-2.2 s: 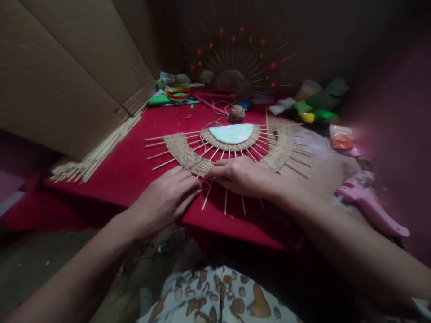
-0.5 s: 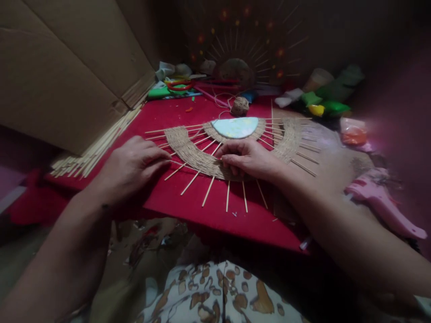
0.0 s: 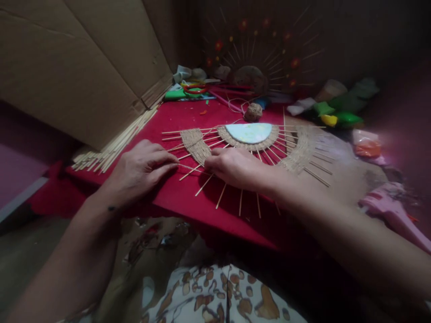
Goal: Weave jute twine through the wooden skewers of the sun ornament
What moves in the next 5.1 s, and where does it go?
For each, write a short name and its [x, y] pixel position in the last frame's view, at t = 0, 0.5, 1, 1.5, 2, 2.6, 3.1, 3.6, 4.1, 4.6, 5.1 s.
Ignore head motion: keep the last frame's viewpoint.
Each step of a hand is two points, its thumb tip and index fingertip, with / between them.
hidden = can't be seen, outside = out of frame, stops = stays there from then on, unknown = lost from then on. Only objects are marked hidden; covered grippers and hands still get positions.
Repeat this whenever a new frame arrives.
half-sun ornament of skewers and jute: [246, 150] [246, 150] [247, 150] [247, 152] [249, 153] [252, 156] [254, 157] [256, 156] [257, 153] [255, 156] [254, 159]
strand of jute twine: [181, 165] [178, 165] [177, 167] [175, 176] [188, 170] [181, 188] [189, 153] [198, 158] [193, 162] [186, 171] [176, 190]
left hand: [180, 166]/[180, 168] [176, 166]/[176, 167] [174, 169]/[175, 169] [172, 174]/[171, 181] [184, 173]/[184, 171] [180, 189]/[177, 190] [194, 164]/[189, 164] [198, 157]/[196, 160] [191, 162]/[193, 163] [183, 170]/[184, 173] [171, 191]/[175, 192]
right hand: [214, 168]/[209, 172] [210, 161]/[204, 165] [198, 165]/[196, 167] [197, 163]/[195, 164] [207, 174]/[207, 178] [209, 178]/[210, 182] [218, 184]/[214, 189] [239, 195]/[243, 202] [236, 173]/[239, 179] [215, 181]/[209, 187] [202, 191]/[202, 193]

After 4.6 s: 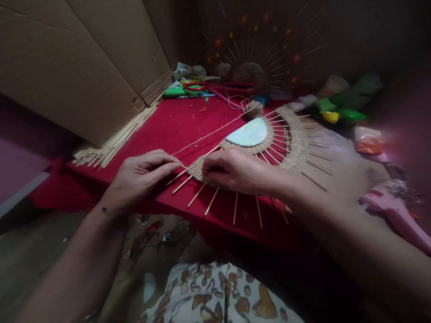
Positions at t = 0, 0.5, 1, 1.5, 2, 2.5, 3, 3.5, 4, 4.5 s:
strand of jute twine: [183, 167] [173, 186] [170, 205] [173, 195] [181, 166] [175, 162] [172, 161] [164, 167] [162, 176] [184, 151]
left hand: [180, 165]/[182, 169] [168, 186]/[172, 188] [161, 205]/[165, 210] [167, 198]/[170, 199] [177, 162]/[177, 164] [170, 159]/[171, 162] [167, 158]/[168, 162] [159, 166]/[162, 170] [157, 175]/[158, 181] [181, 148]/[179, 149]
right hand: [212, 177]/[206, 183] [199, 186]/[199, 189] [202, 183]/[202, 186] [206, 184]/[203, 189] [212, 172]/[207, 176] [203, 174]/[198, 178] [186, 166]/[187, 168] [180, 167]/[182, 168] [185, 164]/[187, 165] [197, 155]/[189, 155]

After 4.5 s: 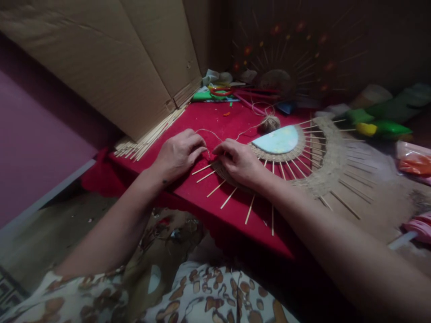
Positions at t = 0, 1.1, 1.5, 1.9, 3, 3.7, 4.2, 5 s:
half-sun ornament of skewers and jute: [280, 161] [280, 162] [281, 162] [281, 162] [289, 162] [290, 164] [293, 165] [290, 160]
strand of jute twine: [208, 151] [197, 172] [202, 179] [229, 138] [246, 153] [254, 178] [255, 173] [254, 172]
left hand: [206, 148]/[204, 149] [191, 181]/[197, 178] [192, 192]/[196, 189] [224, 169]/[221, 171] [211, 165]/[211, 166] [207, 158]/[208, 156] [211, 160]/[209, 158] [213, 162]/[211, 158]
right hand: [220, 156]/[213, 155] [211, 162]/[211, 166] [213, 161]/[211, 166] [216, 163]/[213, 167] [243, 157]/[245, 172] [254, 180]/[255, 198] [255, 176]/[255, 193] [254, 173]/[252, 188]

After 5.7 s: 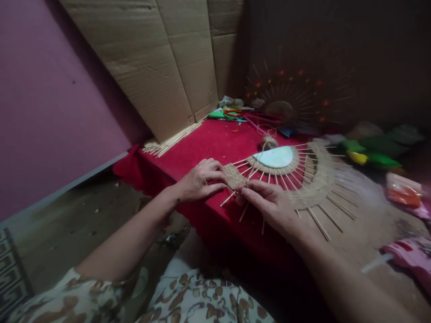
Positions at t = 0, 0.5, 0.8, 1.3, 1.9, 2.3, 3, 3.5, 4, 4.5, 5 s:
strand of jute twine: [240, 188] [237, 193] [236, 199] [231, 208] [243, 201] [257, 204] [217, 214] [266, 199] [264, 207] [267, 217] [268, 226]
left hand: [227, 186]/[228, 185] [224, 190]/[226, 187] [222, 191]/[224, 189] [221, 189]/[222, 189] [218, 188]/[222, 190] [217, 187]/[222, 189] [220, 186]/[225, 187] [217, 187]/[224, 189] [227, 187]/[231, 183] [255, 212]/[254, 210] [247, 209]/[244, 212]
right hand: [243, 190]/[238, 196] [237, 198]/[235, 203] [236, 202]/[233, 208] [230, 210]/[222, 215] [246, 204]/[241, 211] [260, 205]/[259, 214] [220, 219]/[222, 231] [268, 200]/[267, 210] [269, 210]/[267, 217] [277, 220]/[276, 228] [278, 232]/[276, 239]

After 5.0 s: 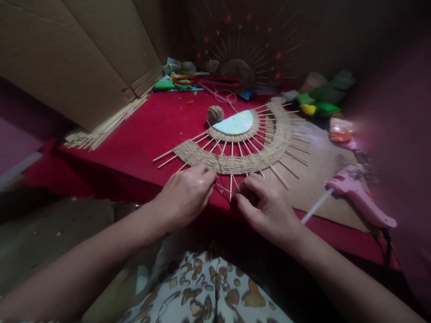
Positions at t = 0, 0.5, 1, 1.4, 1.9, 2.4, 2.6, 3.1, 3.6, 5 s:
ball of jute twine: [215, 115] [215, 115] [215, 115] [215, 115] [215, 115] [215, 115] [215, 115] [215, 115] [194, 120] [173, 113]
strand of jute twine: [232, 193] [237, 193] [229, 204] [243, 182] [243, 173] [231, 173] [228, 174] [232, 167] [257, 186] [256, 202]
left hand: [211, 183]/[210, 187] [211, 185]/[211, 182] [212, 183]/[210, 180] [208, 182]/[209, 177] [219, 190]/[214, 197] unknown
right hand: [242, 195]/[240, 202] [244, 198]/[242, 202] [239, 207]/[239, 215] [249, 185]/[248, 189] [250, 175]/[244, 178] [238, 176]/[232, 180] [231, 177]/[228, 182] [232, 171]/[234, 172] [258, 195]/[257, 195] [261, 209]/[257, 211]

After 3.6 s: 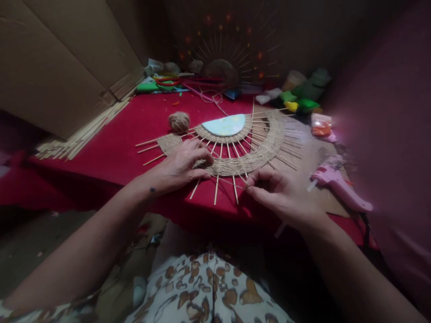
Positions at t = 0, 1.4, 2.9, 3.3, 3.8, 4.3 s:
ball of jute twine: [179, 122] [157, 116] [157, 116] [157, 116] [153, 118] [236, 63]
strand of jute twine: [245, 184] [246, 199] [240, 168] [239, 167] [230, 131] [223, 101]
left hand: [211, 173]/[211, 166] [237, 192]/[240, 188] [222, 171]/[222, 163] [227, 173]/[223, 163] [223, 176]/[227, 159] [224, 174]/[225, 166]
right hand: [246, 192]/[245, 193] [251, 206]/[247, 208] [246, 171]/[243, 175] [245, 171]/[243, 176] [150, 127]/[151, 103] [233, 54]/[234, 54]

